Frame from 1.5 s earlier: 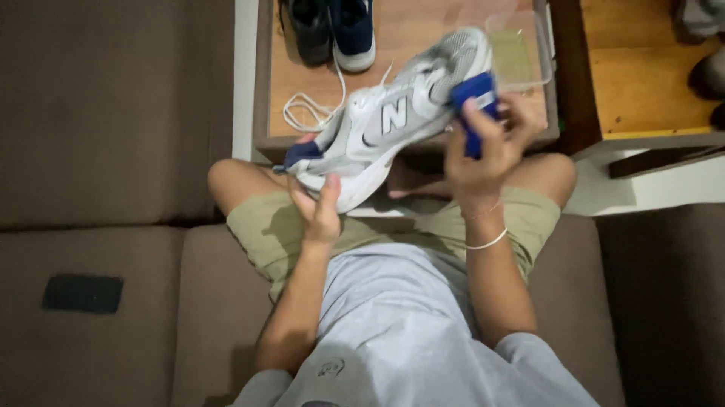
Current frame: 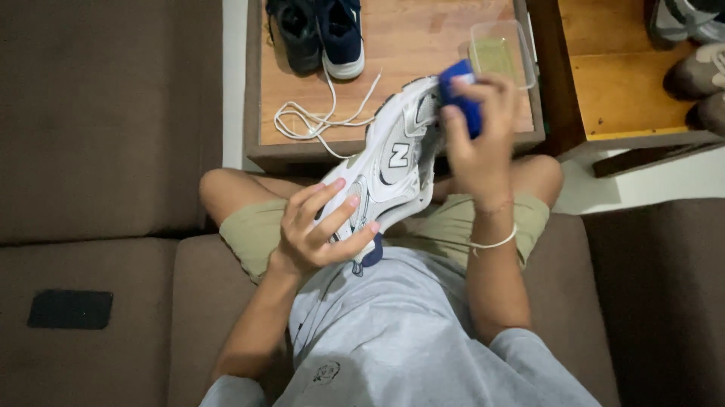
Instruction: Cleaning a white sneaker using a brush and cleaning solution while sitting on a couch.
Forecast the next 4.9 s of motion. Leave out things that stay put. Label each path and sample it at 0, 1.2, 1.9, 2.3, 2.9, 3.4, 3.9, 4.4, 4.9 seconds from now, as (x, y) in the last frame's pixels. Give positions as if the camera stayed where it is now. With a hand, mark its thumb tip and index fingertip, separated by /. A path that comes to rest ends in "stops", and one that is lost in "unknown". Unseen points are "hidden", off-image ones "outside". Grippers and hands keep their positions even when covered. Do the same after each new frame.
white New Balance sneaker: (391, 164) (381, 175) (384, 175) (384, 176) (390, 165) (392, 160) (389, 121) stops
blue shoe brush: (460, 96) (423, 102) (420, 105) (414, 119) (465, 103) (485, 103) (467, 109) (422, 135) (408, 146)
left hand: (377, 221)/(374, 226) (369, 222)/(376, 228) (375, 227)/(378, 229) (381, 221)/(376, 225) (378, 222)/(381, 225) (373, 222)/(377, 219) (349, 192)/(324, 171) (342, 174)/(315, 156) (342, 173)/(318, 154)
right hand: (450, 107)/(455, 88) (417, 114)/(405, 95) (419, 130)/(401, 111) (413, 135)/(399, 117) (457, 108)/(464, 86) (481, 105)/(491, 83) (453, 124)/(478, 106) (410, 149)/(418, 134) (397, 159)/(399, 147)

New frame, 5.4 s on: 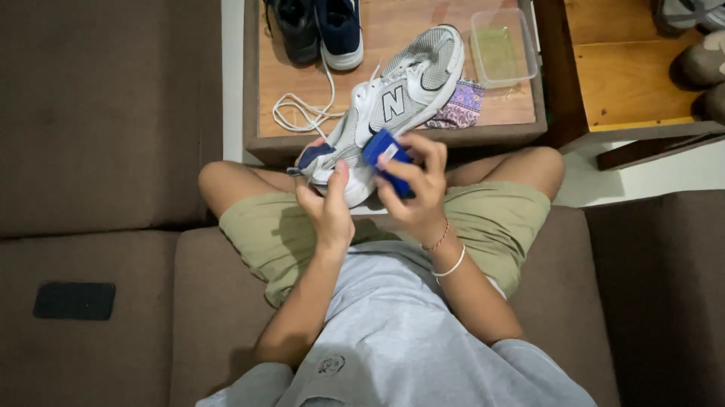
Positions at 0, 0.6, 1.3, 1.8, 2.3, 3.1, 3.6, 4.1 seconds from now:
white New Balance sneaker: (387, 111) (378, 117) (383, 116) (392, 129) (399, 123) (401, 103) (401, 93) (369, 66)
blue shoe brush: (389, 161) (398, 143) (385, 170) (421, 145) (439, 144) (455, 121) (460, 79) (414, 65)
left hand: (344, 162)/(321, 144) (346, 129)/(311, 139) (346, 142)/(337, 138) (384, 149)/(373, 151) (384, 149)/(366, 150) (402, 89)/(367, 51) (410, 110)/(389, 60) (384, 87)/(346, 32)
right hand: (377, 174)/(380, 160) (392, 152)/(390, 136) (377, 181)/(374, 169) (417, 151)/(416, 139) (433, 152)/(437, 135) (455, 139)/(470, 116) (454, 87)/(463, 61) (406, 76)/(408, 49)

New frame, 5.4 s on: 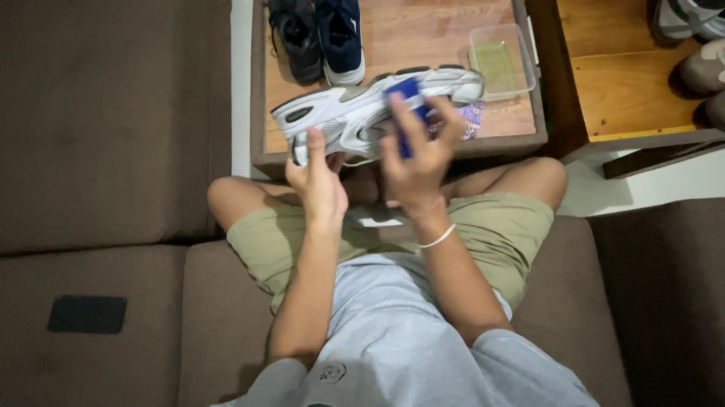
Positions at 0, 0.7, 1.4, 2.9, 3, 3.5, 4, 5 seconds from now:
white New Balance sneaker: (368, 111) (360, 110) (344, 117) (357, 124) (358, 125) (339, 130) (326, 133) (374, 147)
blue shoe brush: (408, 111) (448, 106) (415, 119) (412, 109) (412, 109) (412, 109) (413, 100) (468, 114)
left hand: (312, 124)/(305, 128) (309, 130)/(291, 123) (343, 149)/(337, 93) (347, 151)/(362, 101) (348, 152)/(362, 103) (328, 170)/(341, 112) (344, 169)/(312, 136) (332, 160)/(291, 118)
right hand: (390, 127)/(394, 97) (437, 108)/(451, 85) (423, 105)/(423, 107) (440, 255)/(429, 267) (439, 245)/(427, 259) (426, 135)/(418, 135) (402, 105)/(424, 94) (481, 111)/(460, 90)

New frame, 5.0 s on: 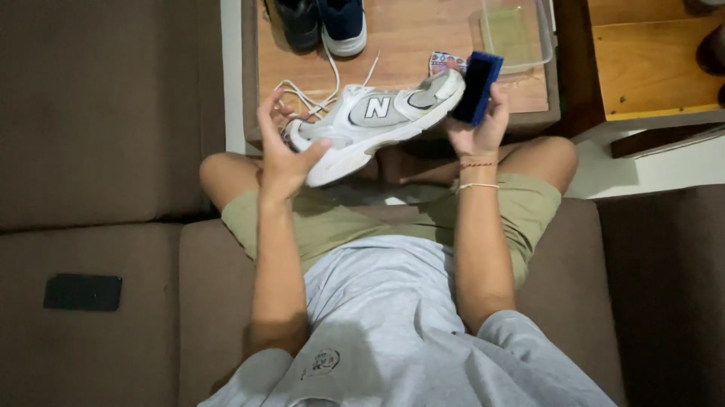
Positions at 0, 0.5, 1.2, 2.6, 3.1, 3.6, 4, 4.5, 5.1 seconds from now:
white New Balance sneaker: (374, 124) (398, 118) (411, 108) (391, 148) (394, 151) (381, 129) (391, 132) (402, 114) (393, 113)
blue shoe brush: (477, 88) (515, 79) (397, 147) (496, 90) (485, 93) (459, 121) (497, 105) (403, 154) (428, 112)
left hand: (329, 139)/(283, 93) (346, 145)/(349, 141) (373, 147)/(351, 119) (353, 183)/(356, 188) (359, 191)/(361, 200) (339, 192)/(327, 174) (343, 179)/(323, 157) (358, 166)/(338, 147) (357, 159)/(335, 141)
right hand: (492, 85)/(468, 60) (528, 71)/(516, 47) (384, 161)/(385, 128) (486, 97)/(490, 64) (478, 96)/(487, 62) (450, 129)/(458, 99) (485, 117)/(501, 82) (387, 169)/(375, 154) (417, 130)/(414, 102)

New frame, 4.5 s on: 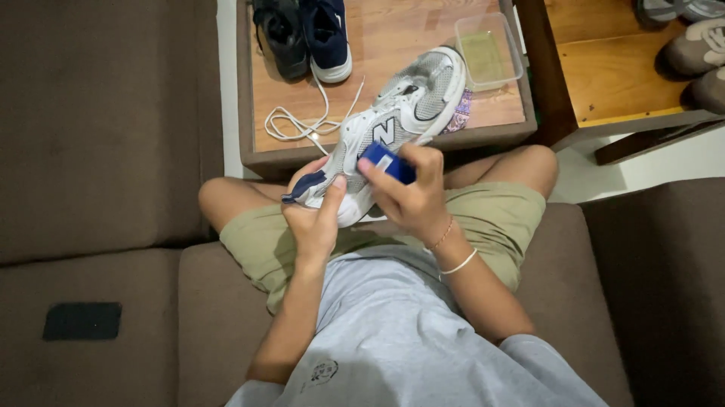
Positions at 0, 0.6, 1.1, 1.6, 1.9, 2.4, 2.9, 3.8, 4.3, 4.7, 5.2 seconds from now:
white New Balance sneaker: (385, 130) (376, 129) (369, 127) (356, 112) (365, 117) (363, 117) (366, 121) (369, 134) (368, 142) (365, 150) (354, 145)
blue shoe brush: (387, 165) (409, 125) (374, 177) (368, 201) (365, 194) (384, 158) (381, 188) (442, 104) (431, 125) (422, 106) (390, 141)
left hand: (347, 179)/(328, 163) (346, 173)/(325, 157) (322, 170)/(319, 170) (314, 166)/(315, 168) (319, 168)/(320, 171) (327, 168)/(329, 173) (315, 171)/(323, 174) (311, 180)/(323, 186) (311, 194)/(317, 191) (311, 203)/(314, 196) (309, 189)/(312, 186)
right hand: (375, 181)/(362, 167) (400, 143)/(394, 118) (360, 197)/(347, 176) (360, 221)/(348, 209) (358, 213)/(338, 198) (376, 175)/(361, 151) (372, 208)/(355, 189) (428, 121)/(417, 96) (417, 140)/(410, 114) (416, 119)/(408, 92) (385, 158)/(378, 136)

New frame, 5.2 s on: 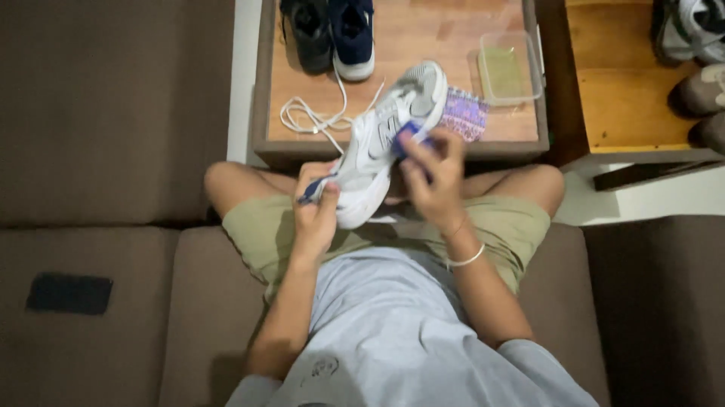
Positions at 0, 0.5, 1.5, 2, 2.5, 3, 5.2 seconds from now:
white New Balance sneaker: (379, 145) (384, 117) (455, 107) (420, 78) (370, 77) (361, 83) (392, 87)
blue shoe brush: (413, 145) (409, 186) (511, 96) (470, 84) (441, 105) (444, 120) (434, 100)
left hand: (331, 183)/(331, 180) (371, 113)/(374, 123) (465, 105)/(444, 91) (405, 70)/(394, 68) (338, 63)/(336, 59) (321, 74)/(324, 68) (362, 78)/(345, 47)
right hand: (406, 161)/(403, 138) (396, 198)/(396, 171) (494, 101)/(514, 70) (449, 91)/(467, 59) (421, 109)/(435, 84) (429, 121)/(445, 104) (419, 385)/(481, 401)

